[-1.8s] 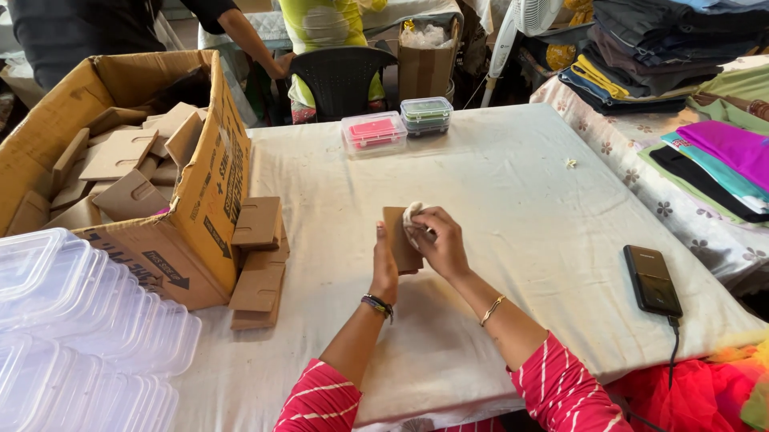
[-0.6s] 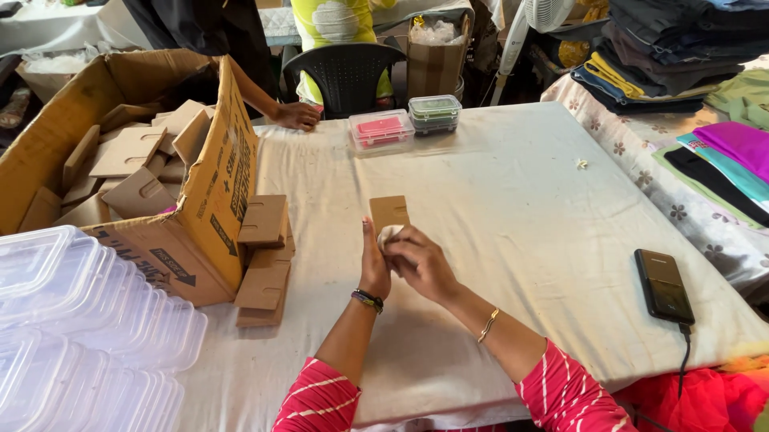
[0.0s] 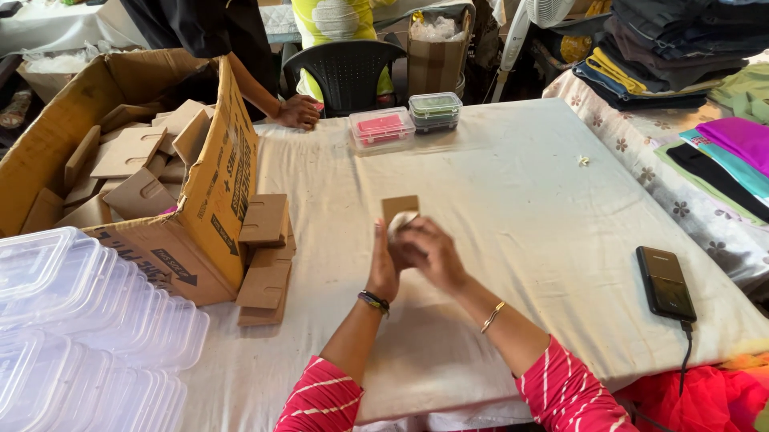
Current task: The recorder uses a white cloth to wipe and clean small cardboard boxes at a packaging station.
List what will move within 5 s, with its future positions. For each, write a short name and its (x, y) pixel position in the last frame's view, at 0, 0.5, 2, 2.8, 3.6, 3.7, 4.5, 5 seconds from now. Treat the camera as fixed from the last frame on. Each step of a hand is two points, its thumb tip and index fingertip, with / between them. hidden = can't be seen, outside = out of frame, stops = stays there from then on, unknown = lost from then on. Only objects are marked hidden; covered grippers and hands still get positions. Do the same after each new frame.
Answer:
white cloth: (401, 222) (399, 226) (426, 206) (393, 233) (404, 223) (387, 239) (419, 211) (414, 215)
right hand: (401, 246)/(398, 236) (403, 247)/(397, 237) (421, 224)/(419, 213) (397, 252)/(394, 245) (404, 244)/(400, 236) (393, 262)/(388, 254) (414, 229)/(414, 218) (412, 233)/(411, 223)

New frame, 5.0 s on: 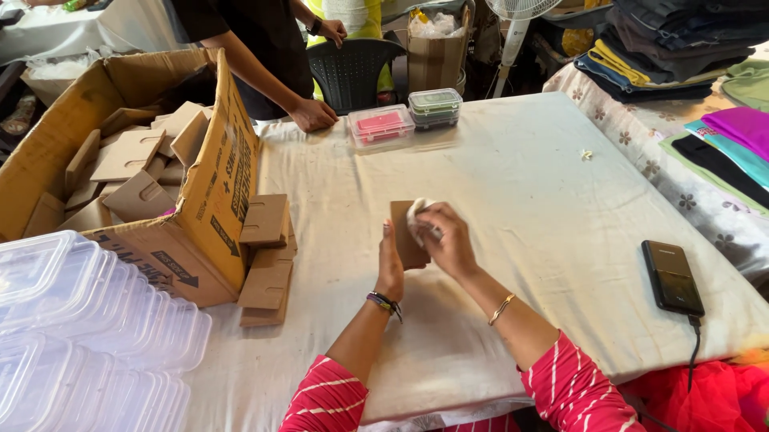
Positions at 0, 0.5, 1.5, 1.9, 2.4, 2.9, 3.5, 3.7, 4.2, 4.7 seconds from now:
white cloth: (417, 212) (416, 211) (418, 212) (425, 209) (419, 210) (389, 243) (415, 213) (409, 216) stops
small brown cardboard box: (407, 234) (406, 232) (408, 233) (409, 232) (404, 232) (390, 222) (409, 236) (405, 235) stops
left hand: (382, 222)/(412, 220) (382, 221)/(412, 220) (383, 221)/(412, 218) (377, 223)/(403, 218) (376, 222)/(402, 215) (361, 219)/(398, 216) (379, 221)/(414, 220) stops
right hand: (415, 231)/(413, 221) (416, 229)/(413, 217) (418, 230)/(415, 220) (422, 226)/(419, 217) (418, 229)/(415, 214) (400, 260)/(395, 256) (418, 236)/(410, 222) (413, 243)/(403, 226) stops

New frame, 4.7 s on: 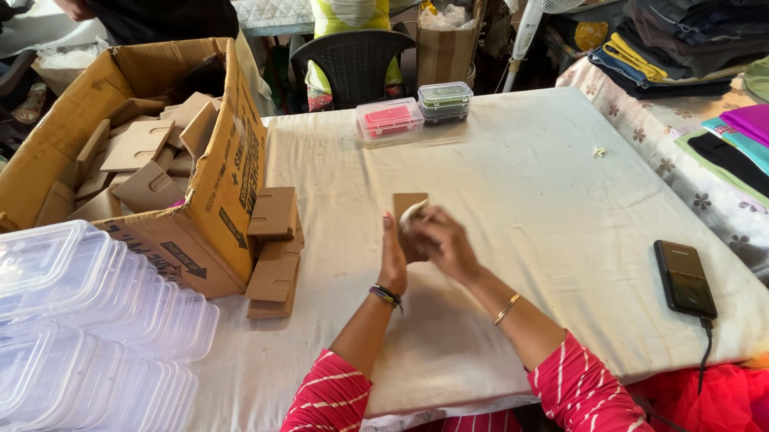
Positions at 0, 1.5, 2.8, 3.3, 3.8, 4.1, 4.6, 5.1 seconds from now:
white cloth: (412, 215) (426, 203) (414, 211) (414, 207) (428, 200) (425, 203) (392, 230) (397, 226)
small brown cardboard box: (408, 226) (410, 227) (408, 226) (409, 225) (408, 221) (407, 223) (389, 212) (399, 212)
left hand: (383, 218)/(411, 211) (388, 218)/(413, 214) (381, 214)/(412, 212) (376, 213)/(412, 209) (380, 212)/(414, 211) (380, 212)/(414, 215) (359, 213)/(400, 209) (377, 213)/(415, 210)
right hand: (417, 237)/(407, 222) (427, 223)/(421, 210) (417, 232)/(411, 218) (418, 231)/(410, 218) (428, 218)/(423, 207) (425, 217)/(421, 206) (396, 252)/(388, 235) (403, 251)/(395, 233)

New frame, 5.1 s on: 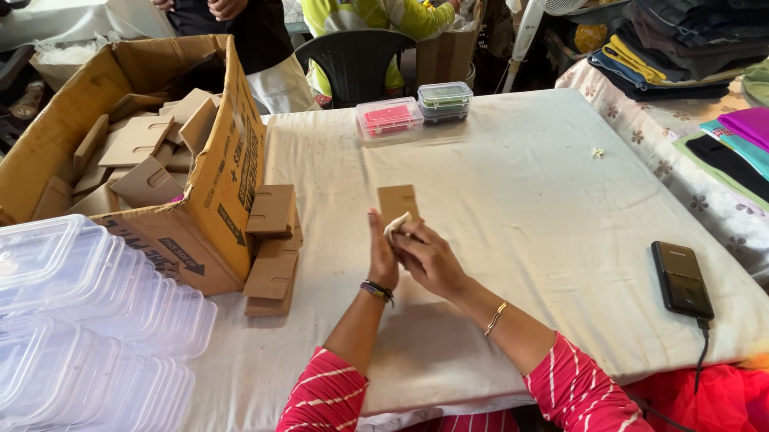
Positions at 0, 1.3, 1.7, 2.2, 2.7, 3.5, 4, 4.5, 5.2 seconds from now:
white cloth: (395, 227) (411, 207) (389, 229) (418, 205) (408, 215) (418, 203) (403, 216) (403, 211) (470, 193)
small brown cardboard box: (398, 212) (407, 222) (393, 212) (414, 222) (405, 211) (418, 223) (408, 211) (401, 209) (420, 214)
left hand: (375, 213)/(413, 211) (376, 217)/(405, 209) (366, 207)/(404, 204) (404, 211)/(415, 200) (395, 211)/(416, 202) (391, 213)/(419, 210) (376, 212)/(406, 203) (376, 207)/(402, 205) (368, 208)/(353, 183)
right hand: (401, 251)/(393, 234) (413, 232)/(408, 217) (398, 254)/(390, 239) (420, 220)/(415, 207) (412, 235)/(407, 218) (418, 229)/(415, 213) (410, 245)/(404, 228) (410, 235)/(403, 224) (469, 191)/(472, 181)

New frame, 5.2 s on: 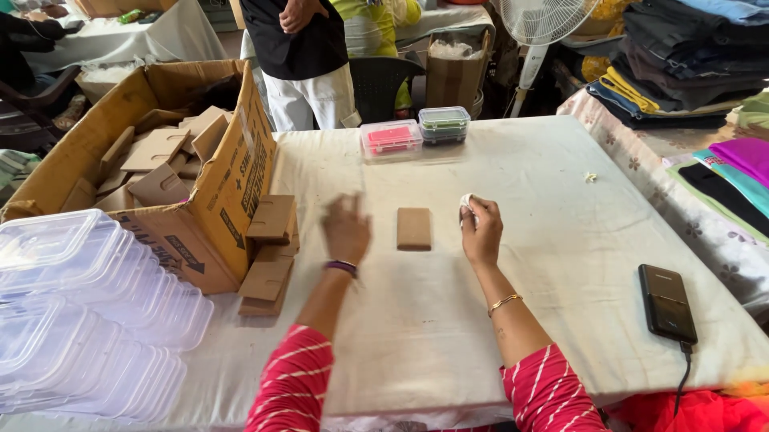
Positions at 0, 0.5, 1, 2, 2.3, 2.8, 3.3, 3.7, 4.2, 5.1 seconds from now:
white cloth: (466, 208) (457, 206) (435, 209) (393, 235) (433, 212) (429, 213) (420, 220) (388, 242) (395, 238) (433, 215)
small brown cardboard box: (270, 218) (278, 211) (358, 196) (384, 224) (413, 245) (412, 243) (409, 240) (379, 226) (385, 226) (415, 241)
left hand: (370, 219)/(357, 194) (295, 228)/(283, 206) (346, 205)/(346, 186) (370, 225)/(400, 216) (402, 233)/(430, 231) (398, 233)/(427, 230) (395, 233)/(421, 232) (365, 229)/(401, 224) (374, 230)/(407, 228) (400, 232)/(427, 233)
right hand: (466, 206)/(469, 196) (455, 206)/(458, 196) (435, 211)/(435, 202) (397, 257)/(391, 241) (423, 230)/(423, 215) (423, 233)/(420, 220) (417, 241)/(414, 226) (393, 270)/(384, 250) (404, 255)/(397, 239) (433, 227)/(427, 211)

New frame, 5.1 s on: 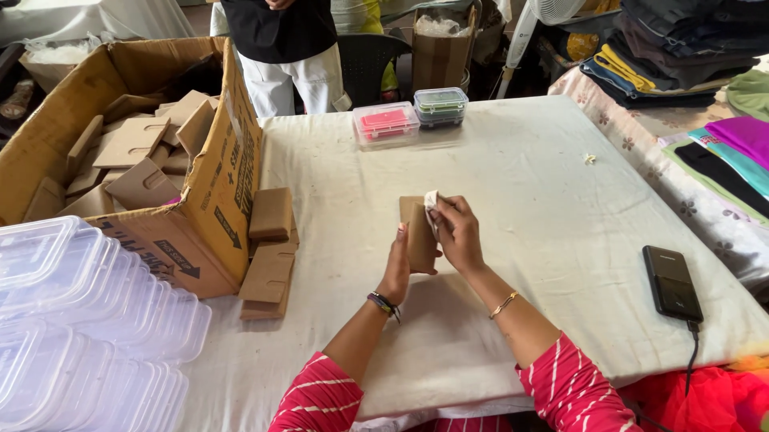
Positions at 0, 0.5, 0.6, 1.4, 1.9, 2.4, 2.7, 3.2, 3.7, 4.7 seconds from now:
white cloth: (431, 205) (429, 206) (422, 208) (402, 220) (396, 226) (403, 222) (418, 209) (430, 206) (436, 204) (407, 214)
small brown cardboard box: (421, 238) (426, 243) (417, 241) (405, 229) (398, 224) (403, 228) (407, 234) (418, 235) (418, 231) (406, 237)
left hand: (397, 225)/(424, 224) (419, 227)/(425, 219) (405, 225)/(419, 219) (381, 222)/(411, 221) (374, 222)/(399, 218) (386, 222)/(413, 221) (389, 223)/(413, 221) (433, 245)/(433, 228) (431, 246)/(431, 255) (419, 247)/(420, 240)
right hand: (431, 218)/(425, 201) (427, 221)/(424, 206) (424, 221)/(422, 208) (401, 251)/(393, 230) (400, 249)/(395, 232) (401, 248)/(395, 232) (419, 224)/(416, 216) (433, 218)/(429, 208) (438, 210)/(436, 199) (418, 233)/(412, 218)

